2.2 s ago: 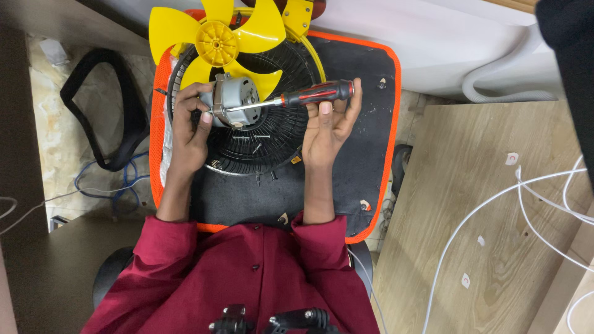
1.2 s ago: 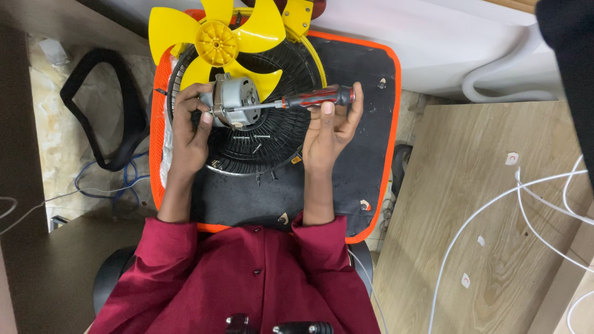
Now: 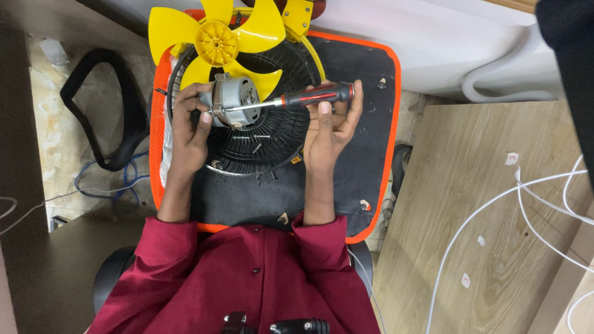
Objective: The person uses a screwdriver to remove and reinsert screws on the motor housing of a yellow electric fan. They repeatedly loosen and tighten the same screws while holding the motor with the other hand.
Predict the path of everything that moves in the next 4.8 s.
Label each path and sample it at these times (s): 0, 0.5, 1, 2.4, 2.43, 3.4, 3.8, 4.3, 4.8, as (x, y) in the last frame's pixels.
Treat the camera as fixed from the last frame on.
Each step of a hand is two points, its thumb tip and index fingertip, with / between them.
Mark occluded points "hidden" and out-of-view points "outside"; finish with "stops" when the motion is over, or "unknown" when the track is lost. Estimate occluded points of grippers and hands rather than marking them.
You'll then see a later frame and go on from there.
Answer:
red and black screwdriver: (291, 99) (291, 98) (291, 97) (292, 100) (292, 100) (292, 100) (275, 108) (295, 118) (289, 108)
right hand: (325, 104)/(359, 80) (326, 103)/(357, 83) (322, 108)/(356, 83) (326, 106)/(357, 83) (326, 106)/(358, 82) (325, 103)/(360, 82) (300, 107)/(329, 80) (312, 98)/(337, 72) (290, 93)/(322, 59)

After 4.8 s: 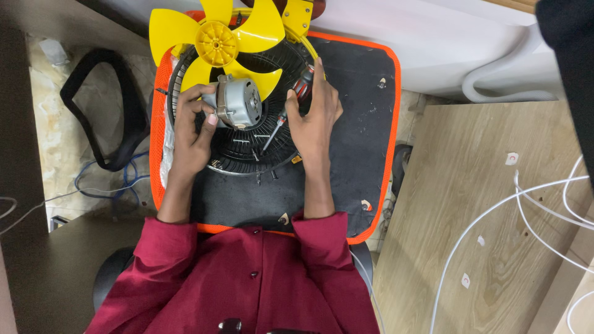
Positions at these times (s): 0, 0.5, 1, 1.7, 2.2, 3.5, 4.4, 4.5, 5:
long silver screw: (223, 113) (223, 113) (221, 112) (221, 111) (223, 112) (246, 117) hidden hidden hidden
left hand: (217, 114)/(211, 112) (218, 115)/(212, 112) (214, 112)/(211, 109) (214, 114)/(210, 109) (214, 114)/(211, 111) (183, 138)/(178, 121) (155, 126)/(145, 124) (162, 136)/(159, 131) (203, 145)/(200, 134)
right hand: (289, 94)/(321, 60) (261, 105)/(259, 87) (234, 121)/(228, 106) (233, 117)/(229, 104) (232, 117)/(229, 104) (251, 126)/(253, 118) (216, 170)/(216, 161) stops

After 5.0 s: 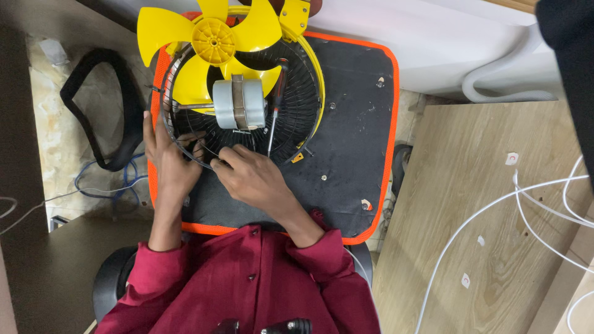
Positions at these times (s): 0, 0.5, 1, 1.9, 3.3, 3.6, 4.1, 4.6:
left hand: (201, 147)/(198, 135) (214, 136)/(204, 130) (217, 130)/(201, 122) (208, 133)/(200, 126) (205, 115)/(201, 110) (205, 115)/(202, 112) (213, 118)/(209, 115) (212, 120)/(209, 114)
right hand: (216, 171)/(216, 163) (217, 170)/(217, 162) (217, 168)/(219, 163) (217, 170)/(219, 165) (233, 125)/(226, 115) (227, 123)/(221, 113) (225, 119)/(225, 112) (228, 129)/(218, 113)

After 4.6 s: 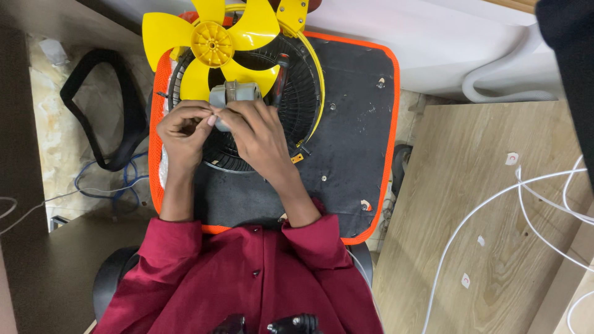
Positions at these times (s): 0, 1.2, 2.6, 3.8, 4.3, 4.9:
left hand: (214, 117)/(210, 112) (218, 121)/(213, 119) (219, 120)/(214, 120) (220, 121)/(214, 119) (222, 124)/(216, 122) (223, 125)/(217, 124)
right hand: (229, 126)/(220, 110) (228, 128)/(228, 119) (226, 133)/(233, 109) (227, 130)/(232, 113) (235, 128)/(232, 120) (226, 132)/(234, 121)

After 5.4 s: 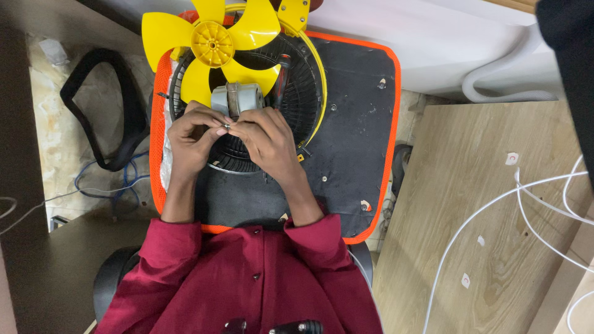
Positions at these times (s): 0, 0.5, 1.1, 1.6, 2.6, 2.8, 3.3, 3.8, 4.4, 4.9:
long silver screw: (228, 126) (267, 119) (274, 112) (263, 123) hidden hidden hidden hidden hidden hidden
left hand: (227, 128)/(220, 125) (253, 138)/(231, 84) (251, 136)/(207, 85) (249, 130)/(198, 87) (223, 137)/(230, 102) (246, 147)/(233, 88) (244, 129)/(207, 79) (228, 112)/(222, 82) (244, 130)/(222, 79) (236, 127)/(218, 80)
right hand: (231, 133)/(234, 125) (278, 122)/(272, 118) (286, 116)/(279, 109) (272, 128)/(267, 117) (241, 139)/(252, 86) (240, 129)/(258, 76) (256, 123)/(239, 79) (241, 120)/(264, 74) (245, 128)/(257, 70) (245, 129)/(252, 84)

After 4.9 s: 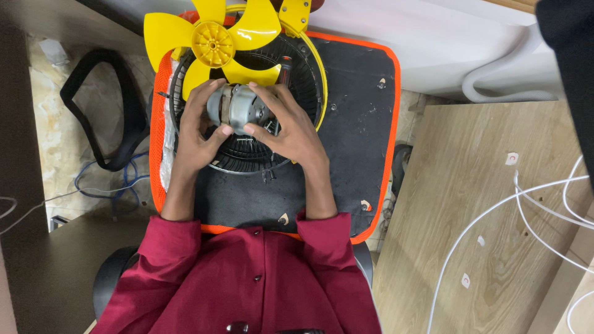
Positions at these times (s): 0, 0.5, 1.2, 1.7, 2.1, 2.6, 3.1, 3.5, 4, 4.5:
silver fan motor: (238, 108) (233, 130) (231, 126) (225, 124) (225, 123) (233, 130) stops
long silver screw: hidden hidden (265, 129) (263, 126) (263, 128) (248, 104) (247, 114) (252, 117) (247, 121) (254, 121)
left hand: (237, 127)/(219, 81) (235, 144)/(223, 117) (221, 125)/(218, 102) (215, 125)/(196, 102) (217, 125)/(198, 103) (234, 117)/(227, 101) (249, 118)/(244, 110) (248, 122)/(243, 114) (250, 124)/(243, 116) (250, 127)/(243, 120)
right hand: (245, 130)/(253, 85) (242, 151)/(245, 109) (273, 119)/(274, 115) (268, 126)/(271, 122) (268, 128)/(271, 127) (258, 111)/(257, 101) (254, 116)/(252, 108) (253, 125)/(255, 110) (251, 118)/(248, 109) (255, 126)/(252, 112)

